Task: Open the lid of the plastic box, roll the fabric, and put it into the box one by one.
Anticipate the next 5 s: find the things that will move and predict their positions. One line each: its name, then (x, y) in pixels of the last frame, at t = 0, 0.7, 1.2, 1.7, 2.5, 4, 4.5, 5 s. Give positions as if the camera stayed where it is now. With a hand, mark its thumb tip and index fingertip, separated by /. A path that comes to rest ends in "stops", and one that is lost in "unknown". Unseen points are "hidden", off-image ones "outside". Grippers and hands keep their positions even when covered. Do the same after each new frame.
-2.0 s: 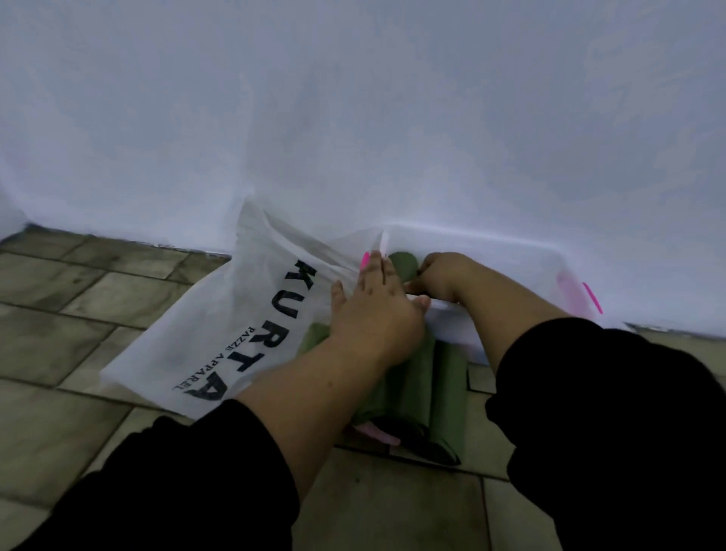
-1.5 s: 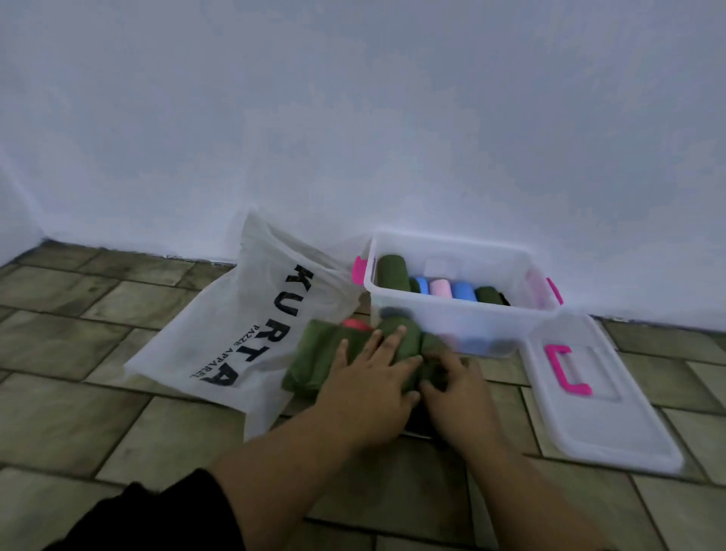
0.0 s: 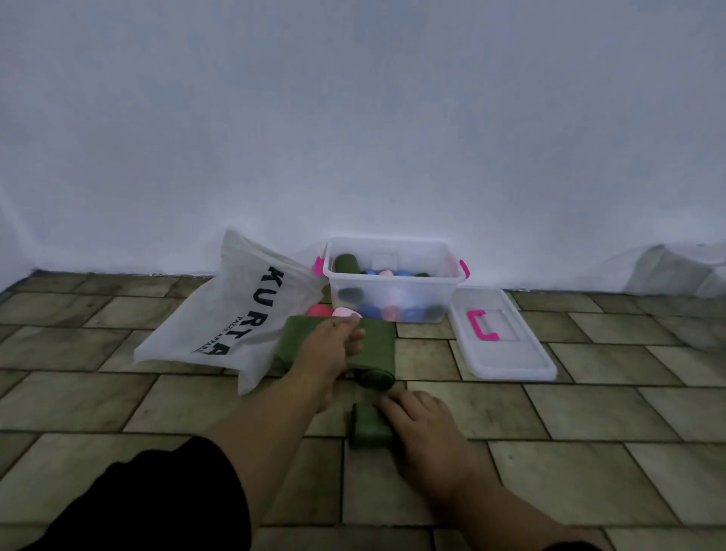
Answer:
green fabric roll: (380, 425) (383, 438) (383, 455) (386, 447) (363, 426) (369, 267) stops
green fabric roll: (340, 349) (340, 349) (340, 349) (340, 349) (340, 349) (340, 349) (360, 359) (379, 376)
left hand: (355, 316)/(361, 322) (390, 374)/(397, 389) (403, 404)/(404, 402) (381, 441)/(384, 388) (373, 386)/(348, 361) (402, 310)/(386, 303) (356, 325)/(376, 338) (383, 328)/(390, 326)
right hand: (392, 442)/(375, 399) (350, 456)/(374, 403) (391, 459)/(392, 408) (388, 455)/(378, 416) (363, 433)/(368, 405) (399, 335)/(399, 333) (358, 356)/(369, 338) (375, 425)/(367, 392)

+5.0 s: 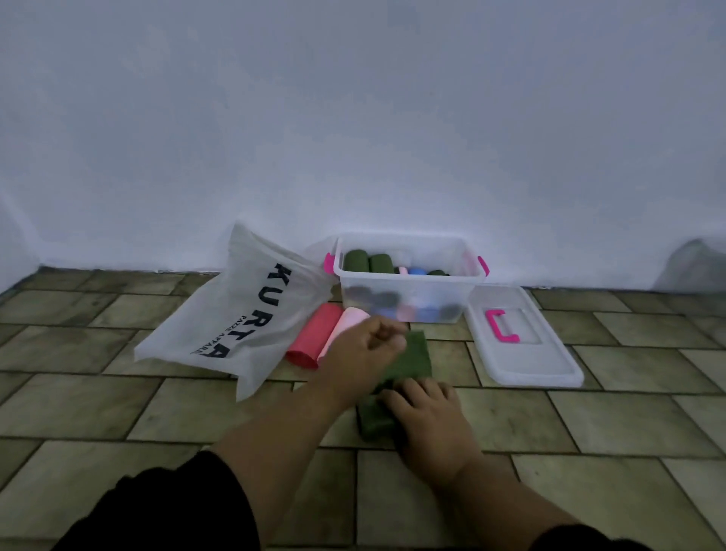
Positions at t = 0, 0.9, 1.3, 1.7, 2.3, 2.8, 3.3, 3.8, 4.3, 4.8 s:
green fabric roll: (394, 383) (395, 396) (407, 401) (408, 398) (398, 376) (404, 418) (432, 288) (403, 266) (406, 266) (409, 266)
light pink fabric roll: (344, 329) (344, 329) (344, 329) (344, 329) (344, 329) (344, 329) (344, 329) (344, 329) (344, 329) (372, 335)
left hand: (400, 334)/(406, 332) (417, 366)/(404, 384) (406, 428)/(405, 396) (404, 394)/(396, 383) (391, 377)/(362, 357) (417, 385)/(395, 373) (396, 270)/(363, 248) (378, 263)/(353, 245) (374, 265)/(356, 243) (381, 368)/(375, 328)
right hand: (390, 436)/(381, 400) (381, 443)/(398, 388) (400, 427)/(414, 407) (424, 398)/(424, 394) (411, 399)/(418, 375) (411, 413)/(415, 396) (425, 286)/(432, 270) (405, 261)/(407, 267) (414, 246)/(419, 239) (395, 369)/(393, 361)

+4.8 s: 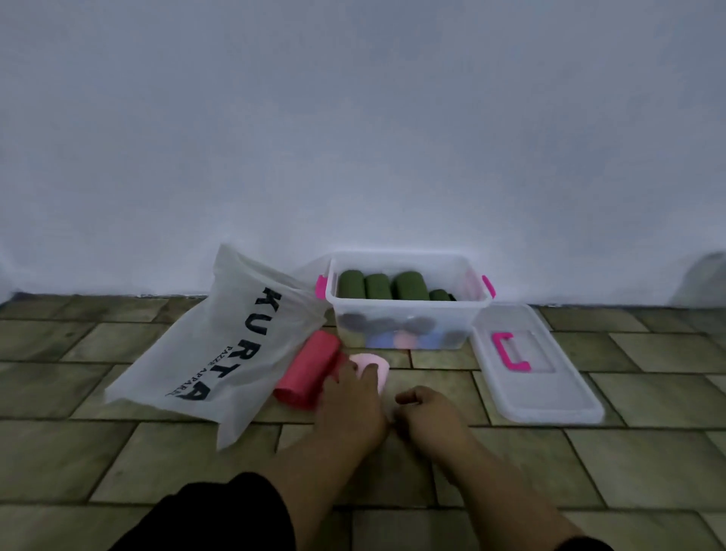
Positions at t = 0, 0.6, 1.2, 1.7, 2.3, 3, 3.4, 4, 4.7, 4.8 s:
light pink fabric roll: (368, 373) (384, 430) (450, 267) (429, 287) (426, 288) (438, 289) stops
red fabric roll: (309, 369) (309, 369) (309, 369) hidden hidden (315, 353) (385, 416) (349, 447) (365, 443) (363, 443)
left hand: (379, 406)/(372, 359) (398, 402)/(384, 391) (398, 288)/(378, 267) (389, 297)/(372, 276) (389, 297)/(372, 277) (337, 362)/(328, 339) (373, 406)/(377, 383) (373, 365)/(374, 389) (378, 382)/(375, 389) (378, 397)/(375, 385)
right hand: (394, 409)/(392, 398) (381, 425)/(388, 406) (454, 265)/(466, 251) (435, 297)/(437, 296) (437, 299)/(435, 302) (392, 378)/(389, 369) (386, 424)/(393, 400) (356, 450)/(357, 398) (377, 447)/(376, 423) (374, 438)/(369, 416)

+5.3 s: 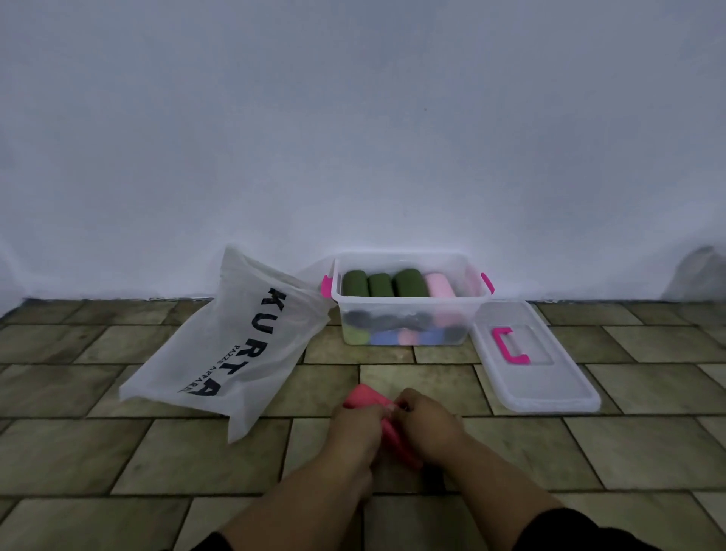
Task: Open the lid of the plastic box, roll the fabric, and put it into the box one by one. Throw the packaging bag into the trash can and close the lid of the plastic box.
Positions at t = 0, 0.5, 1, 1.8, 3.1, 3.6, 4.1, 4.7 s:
red fabric roll: (386, 423) (386, 408) (449, 271) (462, 292) hidden (449, 284) stops
white KURTA packaging bag: (235, 343) (235, 343) (235, 343) (235, 343) (235, 343) (235, 343) (239, 338) (298, 438)
left hand: (389, 412)/(378, 410) (385, 375)/(379, 369) (454, 285)/(450, 294) (454, 284)/(445, 286) (427, 290)/(415, 269) (399, 287)/(393, 288) (291, 342)/(263, 314) (280, 503)/(277, 431)
right hand: (388, 403)/(392, 413) (393, 412)/(390, 392) (447, 255)/(453, 269) (440, 282)/(448, 280) (414, 272)/(417, 283) (391, 277)/(394, 291) (377, 322)/(376, 301) (338, 424)/(364, 385)

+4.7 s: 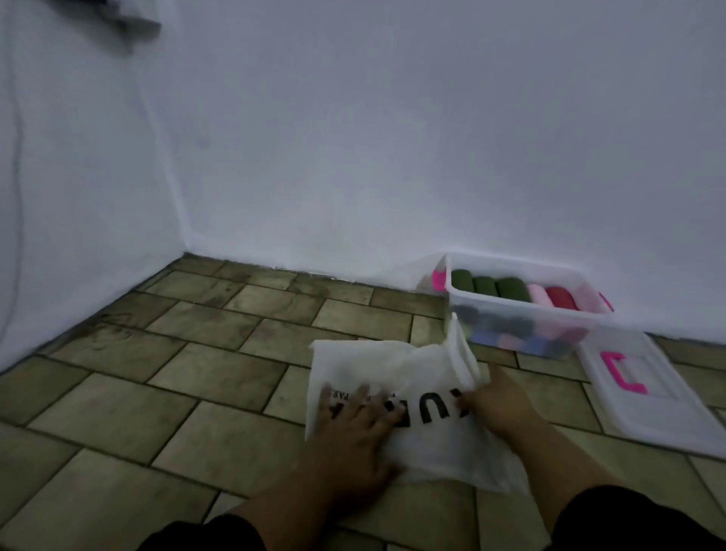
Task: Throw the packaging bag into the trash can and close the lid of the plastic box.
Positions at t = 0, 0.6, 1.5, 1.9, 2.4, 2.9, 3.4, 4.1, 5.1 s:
white KURTA packaging bag: (406, 409) (498, 422) outside hidden outside outside outside hidden hidden
left hand: (406, 455)/(400, 396) (494, 422)/(439, 336) outside outside outside outside outside outside outside
right hand: (451, 403)/(473, 376) (462, 485)/(443, 449) outside outside outside outside outside outside outside

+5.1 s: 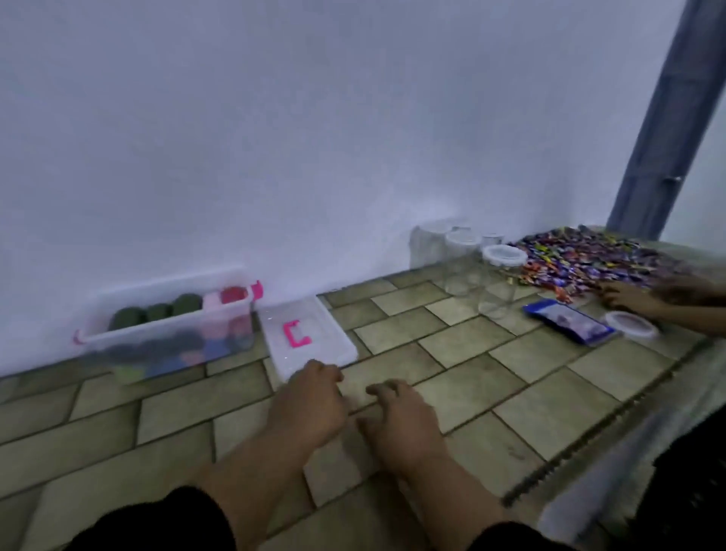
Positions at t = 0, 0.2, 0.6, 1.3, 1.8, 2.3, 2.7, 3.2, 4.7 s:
clear box lid with pink handle: (306, 335) (306, 335) (306, 335) (318, 321) (190, 298) (173, 307) (180, 303) stops
left hand: (347, 396)/(343, 372) (245, 449)/(236, 415) (232, 461)/(223, 427) (294, 364)/(287, 349) (85, 278)/(73, 279) (92, 311)/(74, 309) (101, 306)/(80, 308) (132, 295)/(96, 289) (137, 292)/(75, 283)
right hand: (360, 414)/(368, 383) (286, 459)/(308, 421) (297, 405)/(319, 384) (351, 322)/(364, 304) (245, 255)/(236, 242) (167, 288)/(186, 268) (173, 320)/(183, 291) (189, 288)/(223, 271) (216, 276)/(243, 265)

